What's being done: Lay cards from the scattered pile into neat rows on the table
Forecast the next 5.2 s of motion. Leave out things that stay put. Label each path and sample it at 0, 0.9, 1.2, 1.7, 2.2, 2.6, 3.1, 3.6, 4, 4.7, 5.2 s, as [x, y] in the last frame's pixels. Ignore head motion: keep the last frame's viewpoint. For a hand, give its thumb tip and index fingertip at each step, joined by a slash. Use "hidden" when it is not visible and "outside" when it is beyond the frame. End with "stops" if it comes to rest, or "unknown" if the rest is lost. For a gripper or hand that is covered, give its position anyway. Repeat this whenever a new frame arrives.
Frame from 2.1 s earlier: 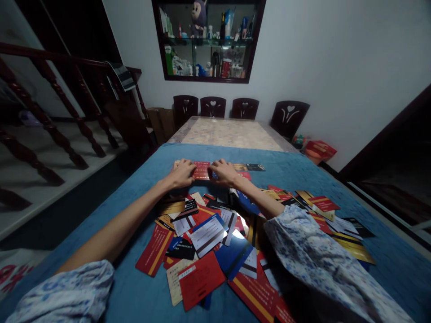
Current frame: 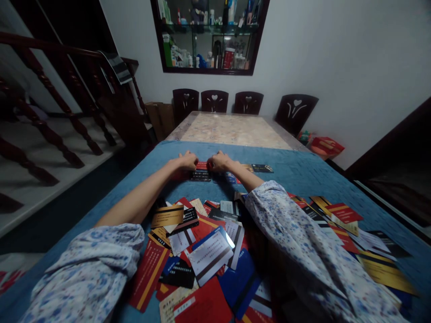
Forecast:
gold card: [278, 205] [278, 205] [278, 205] [278, 205] [278, 205] [278, 205] [278, 205] [281, 204] [282, 204] [283, 199] [277, 195]
left hand: [193, 170]/[196, 170] [192, 170]/[195, 171] [191, 170]/[197, 169] [198, 164]/[202, 162] [210, 172]/[216, 170] [227, 185]/[236, 182] [260, 204]/[264, 201] [279, 213]/[270, 212] [276, 209]/[269, 209] [269, 197]/[265, 202] [256, 191]/[265, 192]
right hand: [211, 169]/[208, 168] [210, 168]/[207, 166] [210, 169]/[207, 167] [218, 166]/[213, 162] [236, 174]/[232, 173] [256, 187]/[251, 183] [283, 198]/[276, 192] [283, 205]/[277, 200] [281, 208]/[277, 200] [284, 199]/[277, 198] [283, 192]/[274, 188]

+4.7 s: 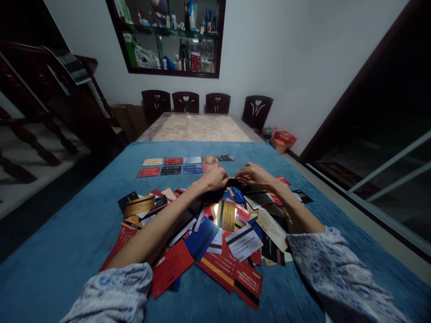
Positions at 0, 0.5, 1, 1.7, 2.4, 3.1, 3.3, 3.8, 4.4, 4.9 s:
gold card: [232, 178] [229, 176] [230, 177] [234, 180] [232, 176] [233, 169] [234, 166] [235, 160] [232, 160] [230, 162]
left hand: [226, 179]/[225, 184] [217, 177]/[225, 177] [218, 178]/[226, 176] [222, 183]/[229, 180] [220, 181]/[228, 172] [220, 173]/[228, 163] [222, 173]/[230, 160] [221, 166]/[230, 154] [224, 166]/[226, 160] [223, 168]/[224, 167]
right hand: [237, 179]/[234, 180] [238, 175]/[231, 172] [239, 175]/[233, 173] [243, 179]/[237, 178] [240, 178]/[232, 172] [240, 176]/[234, 163] [241, 172]/[236, 160] [241, 165]/[236, 152] [240, 164]/[233, 155] [238, 168]/[233, 161]

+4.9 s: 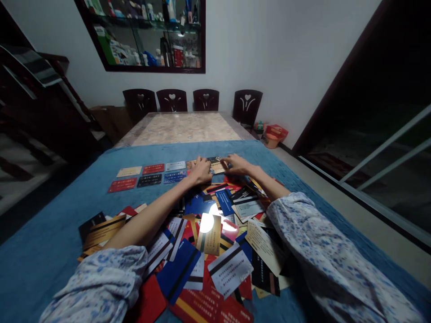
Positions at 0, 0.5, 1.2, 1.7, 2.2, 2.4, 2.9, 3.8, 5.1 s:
left hand: [210, 174]/[211, 172] [209, 174]/[212, 170] [211, 174]/[214, 173] [211, 176]/[214, 175] [211, 178]/[216, 178] [210, 180]/[215, 181] [210, 188]/[216, 187] [248, 220]/[242, 211] [235, 206]/[235, 212]
right hand: [226, 172]/[221, 164] [226, 172]/[221, 167] [225, 173]/[222, 169] [225, 173]/[223, 169] [225, 172]/[222, 167] [226, 173]/[222, 166] [235, 181]/[230, 176] [254, 207]/[245, 199] [256, 202]/[251, 205]

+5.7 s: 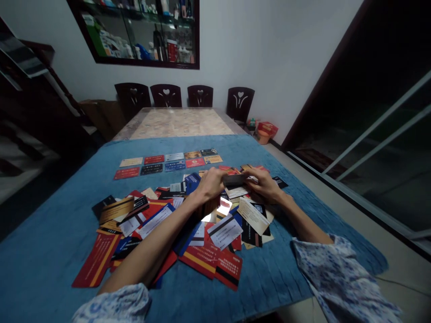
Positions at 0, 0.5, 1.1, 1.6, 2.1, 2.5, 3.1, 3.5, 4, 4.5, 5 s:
silver-blue card: [235, 179] [234, 179] [236, 178] [232, 179] [231, 180] [232, 180] [230, 179] [229, 181] [224, 175] [210, 170] [194, 162]
left hand: [220, 181]/[228, 182] [219, 179]/[226, 180] [217, 175]/[228, 172] [223, 180]/[228, 179] [220, 180]/[229, 175] [218, 181]/[226, 174] [221, 187]/[224, 177] [222, 188]/[223, 178] [216, 184]/[216, 177] [202, 179]/[204, 172] [188, 171]/[190, 163]
right hand: [246, 180]/[241, 180] [242, 181]/[244, 185] [245, 171]/[241, 169] [235, 177]/[232, 177] [234, 179]/[229, 176] [237, 182]/[231, 172] [236, 186]/[230, 170] [235, 187]/[230, 174] [230, 182]/[226, 170] [218, 177]/[213, 168] [204, 169]/[199, 161]

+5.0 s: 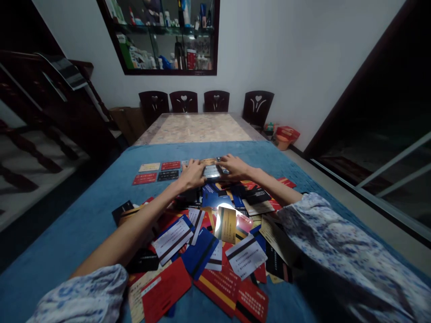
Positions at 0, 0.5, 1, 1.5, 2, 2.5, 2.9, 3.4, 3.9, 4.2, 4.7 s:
silver-blue card: [212, 170] [198, 161] [191, 161] stops
left hand: [205, 179]/[207, 171] [191, 168]/[192, 164] [186, 168]/[187, 164] [184, 169]/[186, 166] [183, 169]/[185, 168] [183, 164]/[188, 164] [190, 171]/[195, 173] [205, 183]/[211, 184] [225, 194]/[231, 195] [244, 202]/[245, 200] [258, 209]/[255, 203]
right hand: [221, 178]/[216, 168] [206, 167]/[205, 163] [199, 166]/[198, 162] [199, 168]/[197, 163] [199, 167]/[195, 162] [204, 161]/[200, 158] [221, 158]/[218, 160] [238, 167]/[235, 169] [256, 183]/[252, 185] [260, 194]/[254, 191] [260, 202]/[253, 195]

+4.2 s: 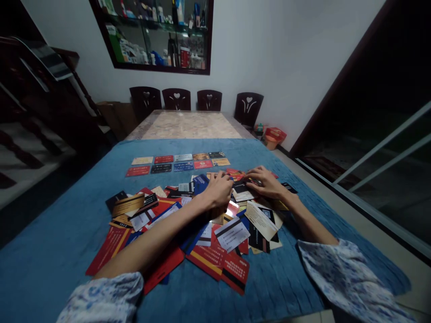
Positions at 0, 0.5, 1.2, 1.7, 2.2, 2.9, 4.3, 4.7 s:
black card with light text: [240, 188] [246, 188] [244, 188] [247, 186] [242, 179] [239, 179] [227, 177] [215, 177]
left hand: [232, 190]/[233, 190] [244, 196]/[242, 192] [242, 195]/[238, 192] [242, 190]/[237, 193] [228, 180]/[238, 179] [225, 183]/[236, 173] [213, 183]/[220, 170] [203, 183]/[209, 169]
right hand: [246, 184]/[241, 182] [247, 192]/[240, 186] [248, 194]/[241, 187] [252, 188]/[245, 186] [251, 181]/[245, 178] [250, 182]/[240, 172] [234, 182]/[228, 169] [223, 182]/[217, 167]

